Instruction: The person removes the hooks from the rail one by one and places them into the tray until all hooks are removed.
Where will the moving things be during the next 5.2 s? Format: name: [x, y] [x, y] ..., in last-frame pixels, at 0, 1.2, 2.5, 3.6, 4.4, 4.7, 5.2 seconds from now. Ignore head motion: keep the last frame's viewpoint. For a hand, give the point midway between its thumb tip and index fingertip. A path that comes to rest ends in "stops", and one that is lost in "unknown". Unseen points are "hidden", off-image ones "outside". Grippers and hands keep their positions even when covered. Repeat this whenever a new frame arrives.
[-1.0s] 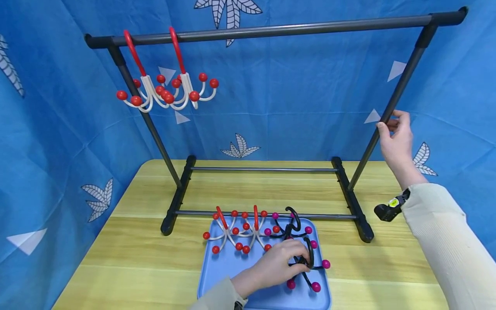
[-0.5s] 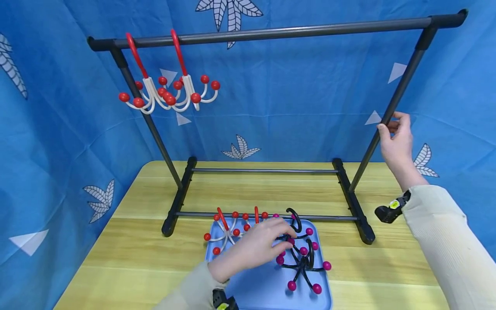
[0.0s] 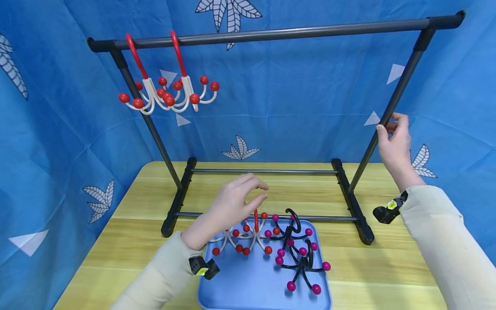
red and white multi-prong hook: [187, 84] [187, 84] [186, 82] [197, 74] [206, 118] [211, 135] [223, 160]
left hand: [269, 193] [198, 102] [185, 51] [193, 46] [201, 96] [207, 116] [221, 146]

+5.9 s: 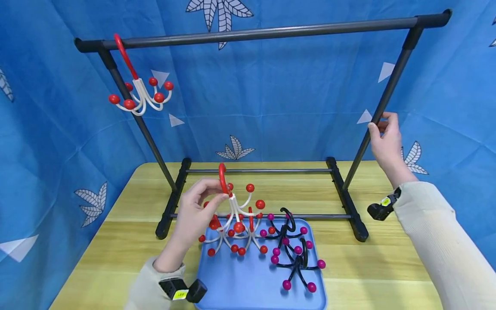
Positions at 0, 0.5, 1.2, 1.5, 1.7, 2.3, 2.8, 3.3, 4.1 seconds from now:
red and white multi-prong hook: [233, 203] [248, 235] [259, 257] [266, 265] stops
left hand: [230, 190] [247, 225] [258, 251] [264, 257] [264, 260] [264, 264] [257, 250] [236, 219] [180, 140]

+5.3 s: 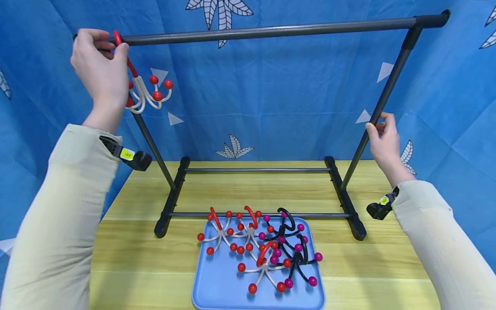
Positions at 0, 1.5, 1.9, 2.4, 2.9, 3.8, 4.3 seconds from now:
red and white multi-prong hook: [139, 84] [159, 95] [171, 122] [189, 160] [204, 194] [218, 243] [223, 255]
left hand: [120, 37] [142, 44] [157, 77] [180, 123] [196, 162] [217, 218] [221, 236]

